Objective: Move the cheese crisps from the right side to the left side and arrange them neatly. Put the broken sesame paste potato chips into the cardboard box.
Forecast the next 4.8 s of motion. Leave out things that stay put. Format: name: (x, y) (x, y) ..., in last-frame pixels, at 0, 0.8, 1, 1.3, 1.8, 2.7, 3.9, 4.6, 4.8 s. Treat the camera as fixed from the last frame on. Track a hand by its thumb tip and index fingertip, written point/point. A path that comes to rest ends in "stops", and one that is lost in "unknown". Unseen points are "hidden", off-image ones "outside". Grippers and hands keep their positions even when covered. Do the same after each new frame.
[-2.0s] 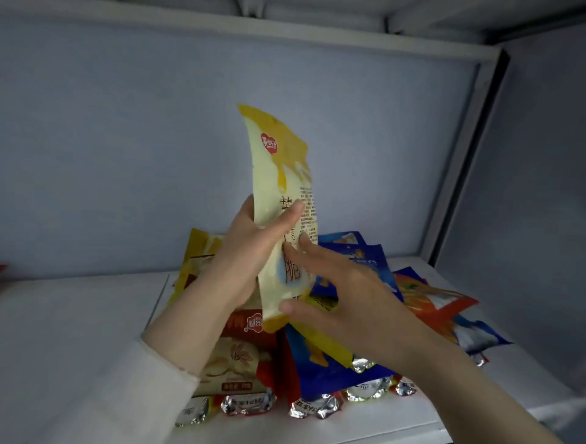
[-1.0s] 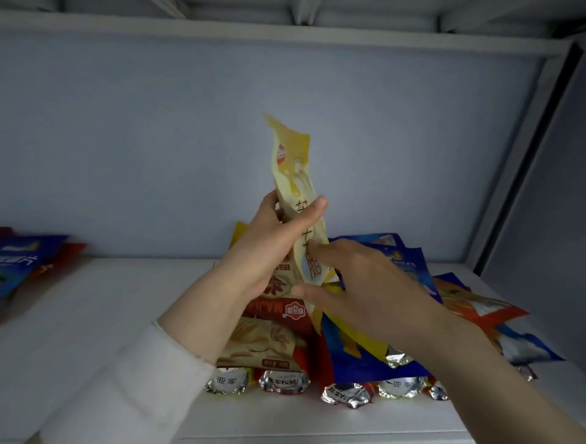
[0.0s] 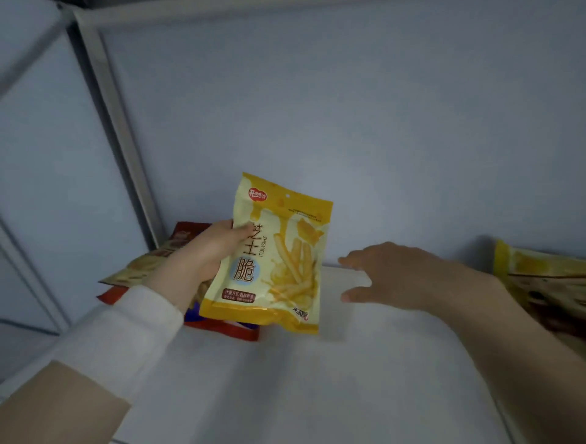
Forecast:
yellow cheese crisps bag: (273, 254) (205, 256) (423, 280) stops
beige and red sesame paste chips bag: (554, 295) (554, 295) (554, 295) (554, 295) outside outside hidden outside outside
left hand: (256, 225)/(262, 232) (235, 231)/(239, 216) (319, 242)/(324, 222) (571, 295)/(547, 269) outside outside unknown
right hand: (334, 291)/(333, 255) (289, 269)/(295, 242) (370, 275)/(372, 241) outside outside outside unknown

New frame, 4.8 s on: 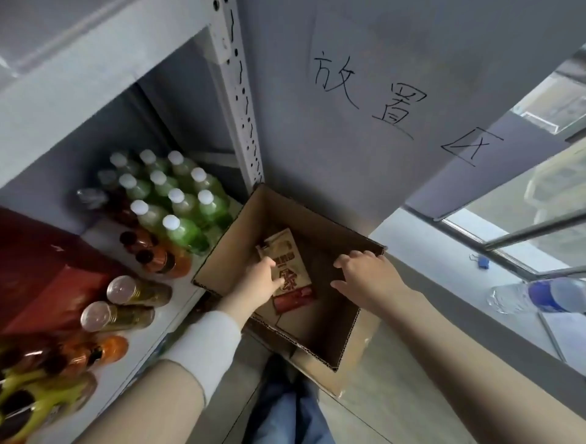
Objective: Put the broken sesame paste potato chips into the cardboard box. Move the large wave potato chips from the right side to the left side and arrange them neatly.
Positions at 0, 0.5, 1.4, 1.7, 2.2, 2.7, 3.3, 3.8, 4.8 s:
left hand: (282, 278)/(272, 263) outside unknown
right hand: (330, 277)/(335, 257) outside unknown

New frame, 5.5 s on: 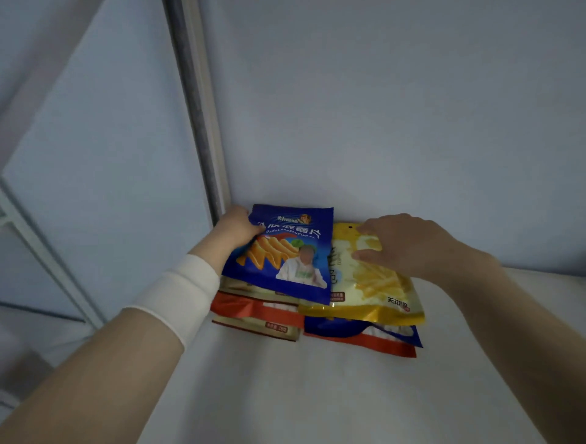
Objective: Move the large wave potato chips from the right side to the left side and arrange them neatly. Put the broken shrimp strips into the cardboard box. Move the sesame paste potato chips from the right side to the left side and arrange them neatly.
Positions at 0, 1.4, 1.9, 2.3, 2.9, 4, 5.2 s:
left hand: (267, 225)/(252, 220) outside outside outside unknown
right hand: (346, 247)/(349, 219) outside outside outside unknown

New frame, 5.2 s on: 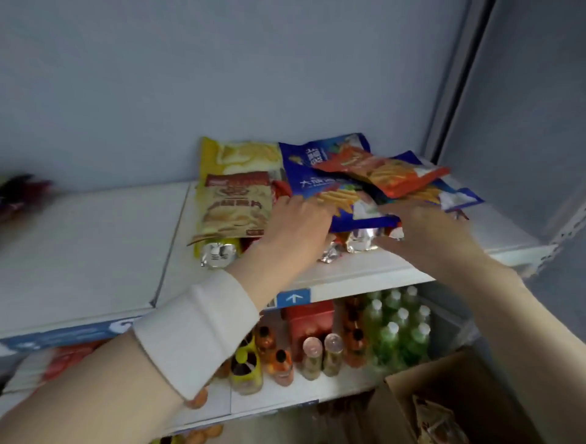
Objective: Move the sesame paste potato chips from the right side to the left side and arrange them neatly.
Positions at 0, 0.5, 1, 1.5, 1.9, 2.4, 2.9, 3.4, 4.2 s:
beige and red sesame paste chips bag: (235, 207) (238, 208) (235, 155) (228, 94) (242, 100) (215, 91) (76, 121) outside outside
left hand: (337, 225)/(333, 200) (234, 199)/(207, 193) (215, 152)/(219, 146) (257, 85)/(230, 87) (226, 84)/(237, 90) (232, 83)/(223, 98) (74, 121)/(81, 126) outside outside/(0, 137)
right hand: (369, 235)/(375, 203) (241, 203)/(255, 186) (243, 166)/(277, 151) (228, 146)/(224, 137) (254, 133)/(248, 129) (217, 154)/(221, 123) (113, 171)/(114, 150) outside (24, 178)/(46, 160)

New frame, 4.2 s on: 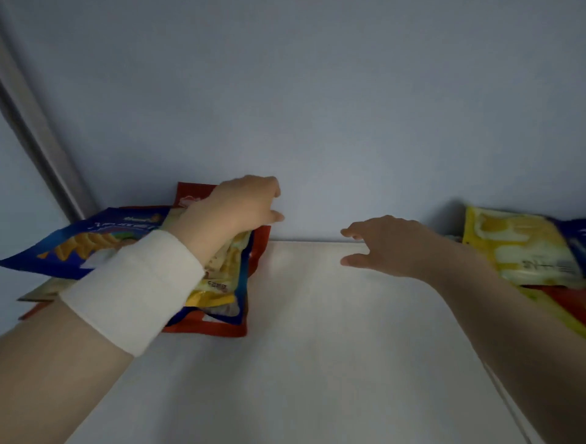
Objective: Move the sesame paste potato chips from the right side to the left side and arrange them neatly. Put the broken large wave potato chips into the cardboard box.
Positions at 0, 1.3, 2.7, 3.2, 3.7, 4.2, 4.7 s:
left hand: (285, 213)/(279, 188) outside outside outside outside outside outside
right hand: (336, 255)/(335, 225) outside outside outside outside outside outside

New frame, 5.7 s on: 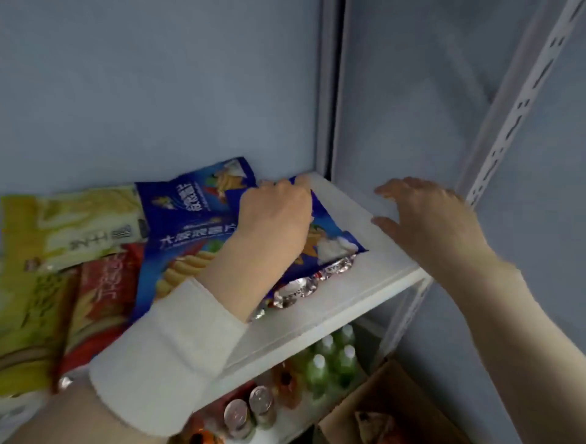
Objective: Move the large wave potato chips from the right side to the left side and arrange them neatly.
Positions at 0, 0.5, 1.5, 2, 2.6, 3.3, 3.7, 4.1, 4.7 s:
blue large wave chips bag: (307, 233) (293, 229) (188, 118) (87, 145) outside outside hidden outside hidden
left hand: (305, 207)/(299, 180) (266, 229)/(246, 216) (248, 69)/(202, 76) (35, 112)/(42, 102) outside outside outside outside outside
right hand: (371, 209)/(374, 178) (310, 213)/(331, 199) (235, 172)/(228, 162) (171, 198)/(175, 182) outside outside outside outside outside

